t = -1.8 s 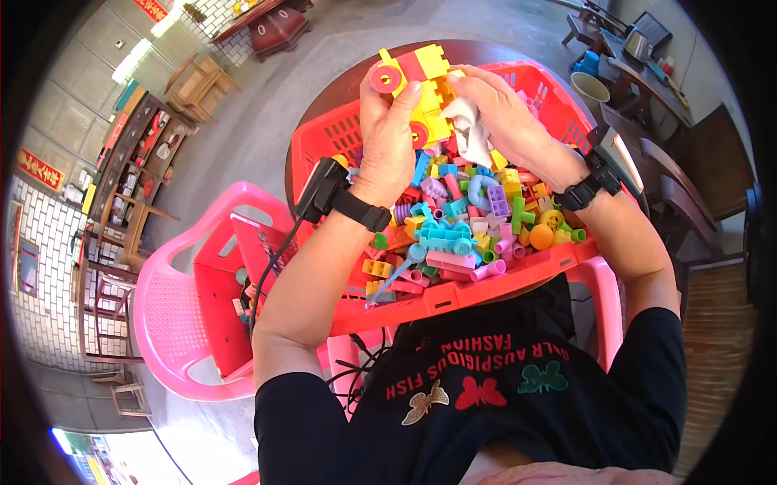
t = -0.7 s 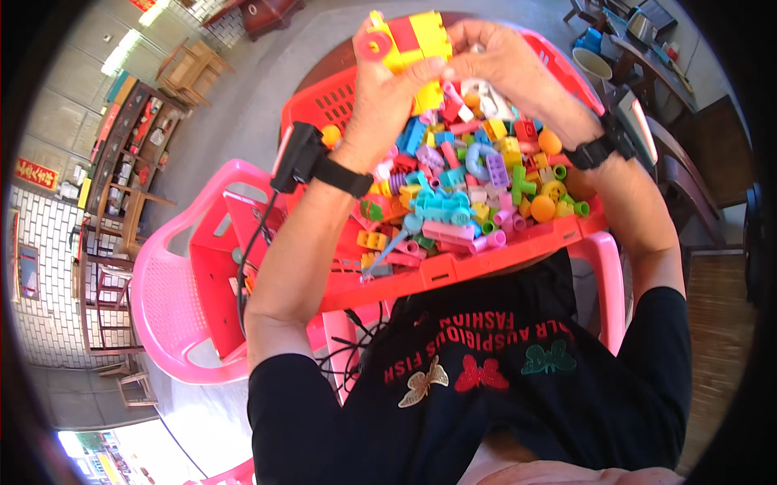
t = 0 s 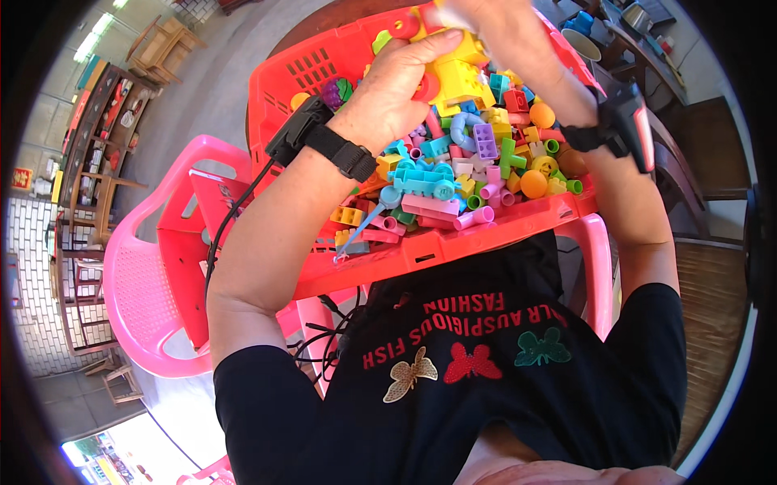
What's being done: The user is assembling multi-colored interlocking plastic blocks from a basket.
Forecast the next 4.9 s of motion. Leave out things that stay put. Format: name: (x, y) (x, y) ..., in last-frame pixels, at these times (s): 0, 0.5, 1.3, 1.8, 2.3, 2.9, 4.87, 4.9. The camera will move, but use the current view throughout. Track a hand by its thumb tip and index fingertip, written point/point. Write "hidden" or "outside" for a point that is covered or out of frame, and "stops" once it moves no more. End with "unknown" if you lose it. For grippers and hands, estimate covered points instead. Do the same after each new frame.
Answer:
yellow toy block car with red wheels: (454, 63) (456, 64) (387, 37) (383, 35) (371, 30) (373, 16) (413, 2) (413, 4)
white wiping cloth: (454, 17) (457, 19) hidden hidden (459, 73) (459, 74) (482, 83) (481, 85)
small red square block: hidden hidden hidden (459, 67) (414, 35) (409, 34) hidden hidden
left hand: (453, 31)/(463, 27) (459, 30)/(477, 28) (385, 3)/outside (377, 4)/outside (364, 13)/(374, 9) (382, 12)/outside (433, 29)/(421, 4) (442, 38)/(424, 6)
right hand: outside outside (433, 84)/(426, 60) (466, 70)/(453, 53) (417, 41)/(420, 29) (415, 45)/(422, 25) (411, 62)/(416, 19) (411, 64)/(418, 18)

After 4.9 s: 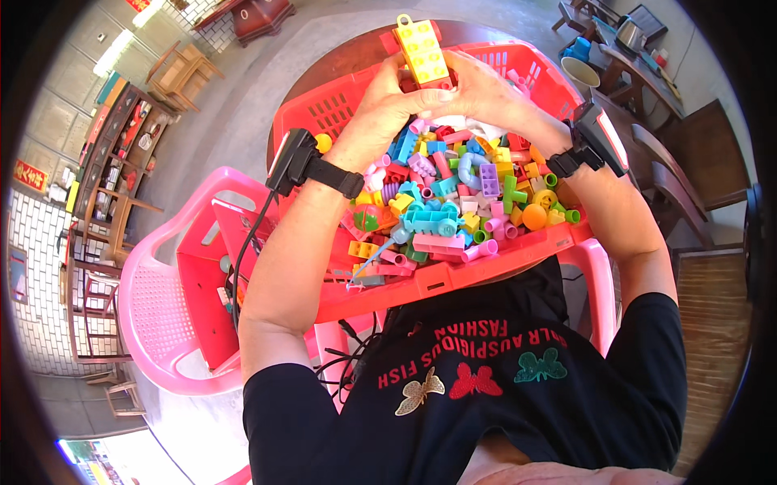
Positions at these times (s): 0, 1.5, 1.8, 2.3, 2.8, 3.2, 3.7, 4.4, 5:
yellow toy block car with red wheels: (421, 55) (476, 130) (484, 128) (413, 98) (435, 119) (450, 92) (455, 101) (444, 98) (434, 100)
white wiping cloth: (483, 127) hidden (471, 65) (415, 77) (419, 91) (454, 49) (453, 61) (448, 67) (454, 73)
small red square block: hidden (451, 134) (464, 149) (407, 100) (409, 111) (438, 129) hidden hidden (410, 81)
left hand: (447, 88)/(431, 55) (445, 80)/(478, 89) (473, 92)/(493, 93) (387, 67)/(419, 67) (405, 59)/(440, 60) (459, 96)/(452, 63) (464, 137)/(434, 42) (433, 121)/(434, 36) (449, 87)/(427, 48)
right hand: (420, 112)/(426, 66) (442, 60)/(428, 49) (458, 29)/(456, 42) (420, 88)/(408, 66) (426, 90)/(410, 80) (451, 38)/(437, 43) (448, 48)/(433, 54) (434, 74)/(429, 57) (439, 78)/(428, 41)

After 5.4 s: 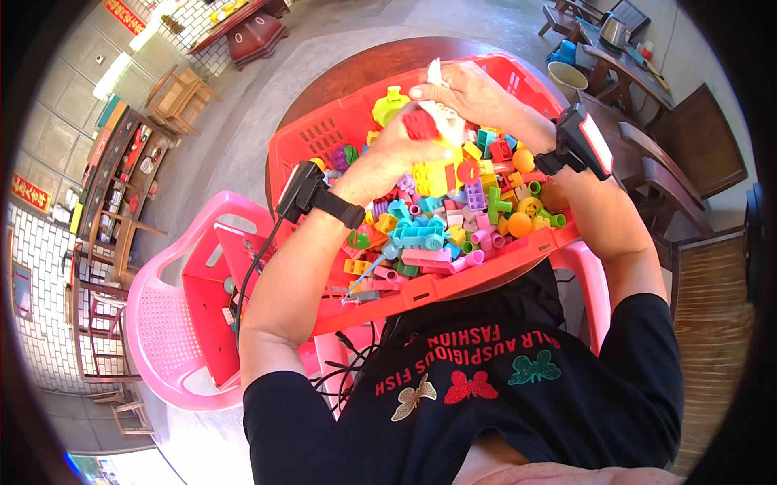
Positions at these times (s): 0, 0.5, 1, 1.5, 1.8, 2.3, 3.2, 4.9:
yellow toy block car with red wheels: (442, 158) (437, 150) (361, 110) (426, 135) (415, 130) (429, 134) (447, 130) (455, 143)
white wiping cloth: (442, 107) (425, 99) (370, 128) (436, 176) (562, 295) hidden hidden hidden
small red square block: (420, 125) hidden hidden hidden (391, 106) (401, 109) (426, 111) (442, 99)
left hand: (452, 145)/(457, 111) (400, 91)/(442, 101) (315, 83)/(376, 80) (398, 80)/(430, 89) (424, 113)/(413, 87) (443, 120)/(431, 87) (465, 127)/(451, 83) (481, 126)/(457, 87)
right hand: (417, 106)/(422, 93) (414, 91)/(420, 82) (390, 139)/(369, 113) (416, 85)/(412, 75) (586, 168)/(584, 237) (705, 321)/(667, 352) (675, 212)/(671, 291) unknown

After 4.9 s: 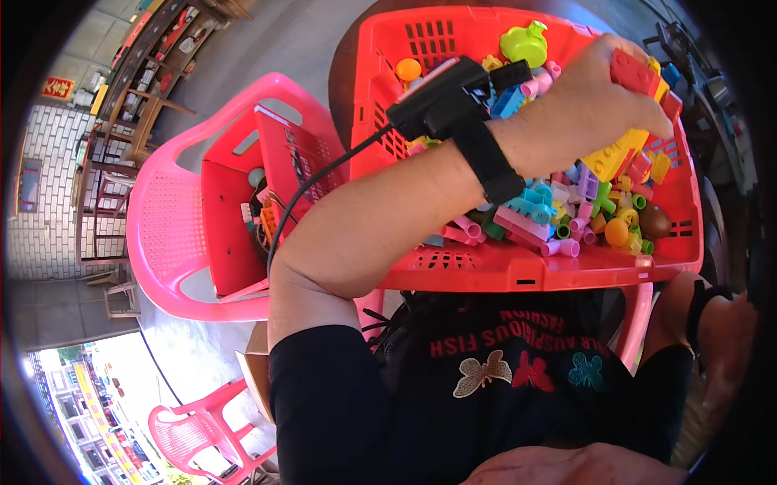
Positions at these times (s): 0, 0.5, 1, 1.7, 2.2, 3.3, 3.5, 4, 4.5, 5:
yellow toy block car with red wheels: (626, 126) (618, 119) (601, 82) (580, 71) (570, 61) (621, 72) (608, 77) (600, 71) (576, 74) (578, 61)
white wiping cloth: hidden hidden hidden (577, 11) (581, 20) (637, 13) (622, 15) outside (576, 18) (571, 22)
small red square block: (633, 73) (620, 69) (593, 48) (580, 84) (569, 72) (591, 64) (574, 60) (572, 57) (570, 54) (568, 52)
left hand: (671, 134)/(646, 70) (659, 128)/(635, 70) (625, 93)/(605, 29) (597, 101)/(575, 1) (571, 92)/outside (593, 70)/(623, 45) (594, 73)/(610, 50) (565, 78)/(605, 42) (571, 112)/(570, 25) (591, 98)/(563, 1)

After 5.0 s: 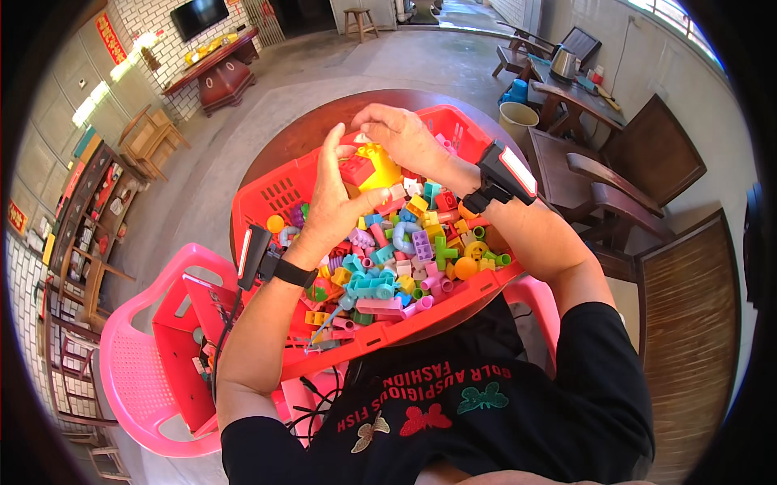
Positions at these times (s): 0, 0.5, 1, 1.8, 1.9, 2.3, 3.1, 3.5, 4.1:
yellow toy block car with red wheels: (371, 169) (364, 168) (363, 154) (359, 172) (356, 167) (362, 166) (374, 182) (378, 185) (359, 167)
white wiping cloth: (362, 138) (361, 133) (361, 127) (374, 146) (377, 140) (376, 131) (386, 104) (359, 158) (402, 98)
small red square block: (356, 170) (359, 179) (365, 163) (365, 188) (363, 182) (363, 184) hidden hidden hidden
left hand: (384, 192)/(344, 130) (376, 187)/(345, 140) (361, 181)/(345, 145) (369, 182)/(332, 125) (367, 180)/(325, 125) (367, 179)/(351, 146) (357, 196)/(347, 139) (362, 198)/(339, 130) (344, 179)/(327, 124)
right hand: (364, 125)/(360, 125) (354, 143)/(341, 134) (363, 117)/(350, 113) (359, 165)/(357, 133) (359, 162)/(360, 132) (360, 146)/(374, 126) (368, 105)/(357, 94) (360, 168)/(355, 154) (409, 97)/(394, 86)

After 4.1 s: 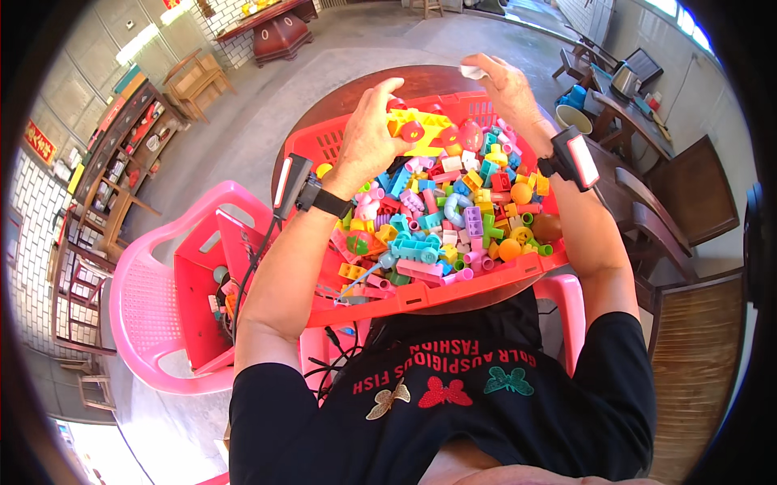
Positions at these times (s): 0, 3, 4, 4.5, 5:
yellow toy block car with red wheels: (420, 131) (224, 317) stops
white wiping cloth: (472, 73) (492, 128) (499, 119) (485, 112) (496, 118)
left hand: (405, 139)/(398, 81) (411, 66)/(403, 39) (404, 19)/outside outside unknown
right hand: (479, 74)/(467, 60) (494, 128)/(499, 120) (498, 113)/(500, 111) (485, 113)/(487, 110) (499, 117)/(495, 109)

